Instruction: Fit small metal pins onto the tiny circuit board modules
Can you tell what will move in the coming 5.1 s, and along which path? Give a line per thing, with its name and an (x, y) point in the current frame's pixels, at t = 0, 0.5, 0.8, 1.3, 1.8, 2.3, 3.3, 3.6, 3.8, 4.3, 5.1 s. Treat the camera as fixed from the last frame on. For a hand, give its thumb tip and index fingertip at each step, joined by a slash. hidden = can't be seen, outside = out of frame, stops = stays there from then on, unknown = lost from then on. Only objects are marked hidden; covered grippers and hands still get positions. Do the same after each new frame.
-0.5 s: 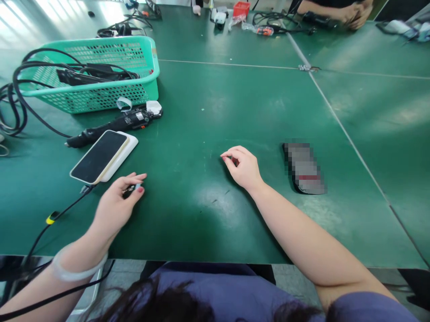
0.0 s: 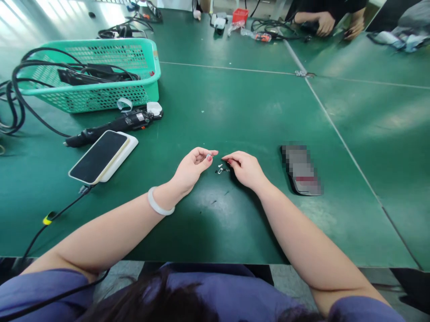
small blue-grey circuit module: (209, 157) (209, 158) (214, 163) (218, 167) (217, 163) (217, 163) (218, 164) (218, 164) (218, 163) (215, 161) (213, 161)
left hand: (216, 155)/(211, 156) (216, 159)/(210, 156) (219, 164)/(214, 159) (221, 165)/(222, 161) (223, 169)/(223, 158) (222, 170)/(223, 157) (222, 170)/(224, 157) (222, 171)/(224, 158) (221, 168)/(224, 158) (219, 166)/(219, 158) (218, 164)/(213, 158)
right hand: (231, 160)/(222, 161) (223, 176)/(221, 172) (223, 169)/(226, 166) (225, 163)/(224, 168) (222, 161)/(223, 169) (224, 161)/(224, 166) (223, 162)/(225, 170) (224, 162)/(224, 170) (223, 163)/(223, 168) (225, 158)/(227, 160) (221, 164)/(216, 164)

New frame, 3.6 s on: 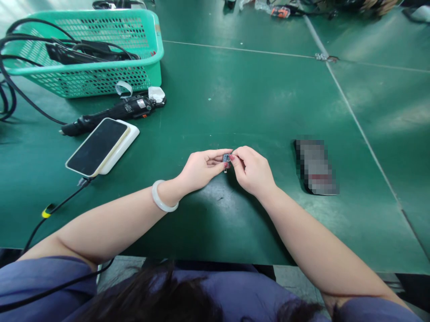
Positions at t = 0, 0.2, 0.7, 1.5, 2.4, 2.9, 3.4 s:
small blue-grey circuit module: (226, 158) (225, 157) (223, 155) (221, 155) (220, 151) (222, 154) (221, 155)
left hand: (230, 166)/(232, 151) (229, 163)/(232, 152) (228, 161)/(227, 152) (226, 158)/(220, 151) (218, 152)/(219, 150) (222, 154)/(220, 149) (230, 159)/(219, 153)
right hand: (232, 156)/(232, 165) (231, 157)/(231, 163) (234, 151)/(235, 154) (229, 158)/(224, 158) (235, 153)/(228, 148) (235, 153)/(231, 158) (227, 155)/(224, 157)

